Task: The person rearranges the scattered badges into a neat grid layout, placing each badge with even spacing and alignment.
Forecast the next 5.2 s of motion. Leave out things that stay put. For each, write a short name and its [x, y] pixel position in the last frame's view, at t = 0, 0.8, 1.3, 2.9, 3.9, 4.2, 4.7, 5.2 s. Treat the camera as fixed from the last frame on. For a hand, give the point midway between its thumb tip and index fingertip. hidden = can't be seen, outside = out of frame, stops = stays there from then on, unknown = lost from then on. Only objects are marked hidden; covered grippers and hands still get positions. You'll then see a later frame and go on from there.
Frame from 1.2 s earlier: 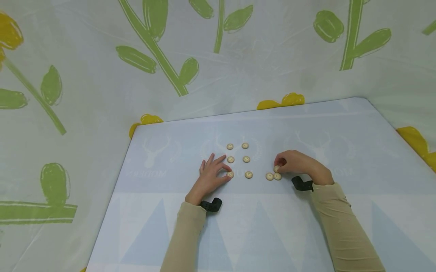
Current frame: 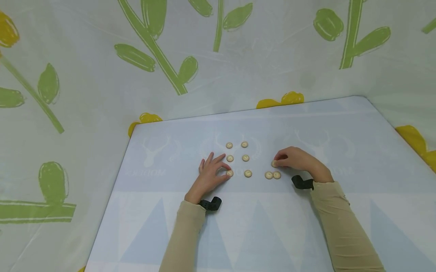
small round cream badge: [274, 163] [272, 158] [270, 155] [259, 143] stops
right hand: [274, 165] [272, 158] [271, 156] [258, 142] stops

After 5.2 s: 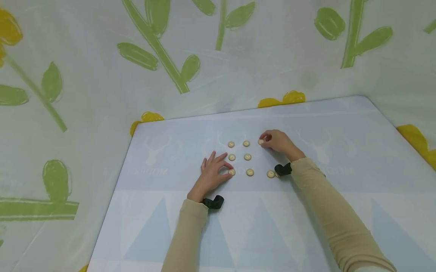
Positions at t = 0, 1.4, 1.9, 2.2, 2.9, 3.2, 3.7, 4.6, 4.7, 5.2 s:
right hand: [261, 143] [260, 143] [260, 143] [261, 143] [265, 139] [267, 143] [267, 152] [267, 170] [267, 172] [269, 176]

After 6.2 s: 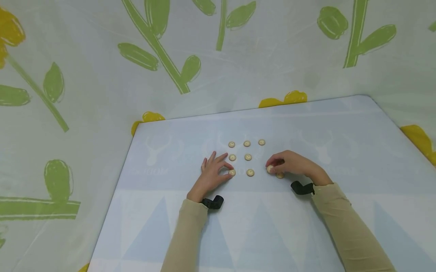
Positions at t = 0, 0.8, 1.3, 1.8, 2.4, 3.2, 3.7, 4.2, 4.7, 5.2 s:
small round cream badge: [270, 169] [269, 167] [270, 162] [270, 159] [269, 158] [268, 157] [266, 156] stops
right hand: [267, 170] [267, 168] [268, 160] [269, 158] [268, 158] [267, 157] stops

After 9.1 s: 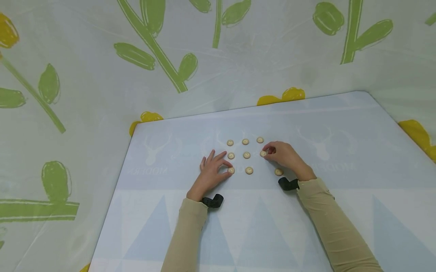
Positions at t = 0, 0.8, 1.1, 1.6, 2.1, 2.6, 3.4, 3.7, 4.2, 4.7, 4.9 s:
small round cream badge: [279, 172] [279, 172] [279, 172] [279, 172] [279, 172] [278, 172] [278, 172] [278, 171] [278, 171] [273, 170] [270, 171]
right hand: [264, 155] [267, 150] [267, 152] [276, 158] [276, 170] [276, 173] [278, 173] [277, 173] [276, 172] [271, 171] [267, 170]

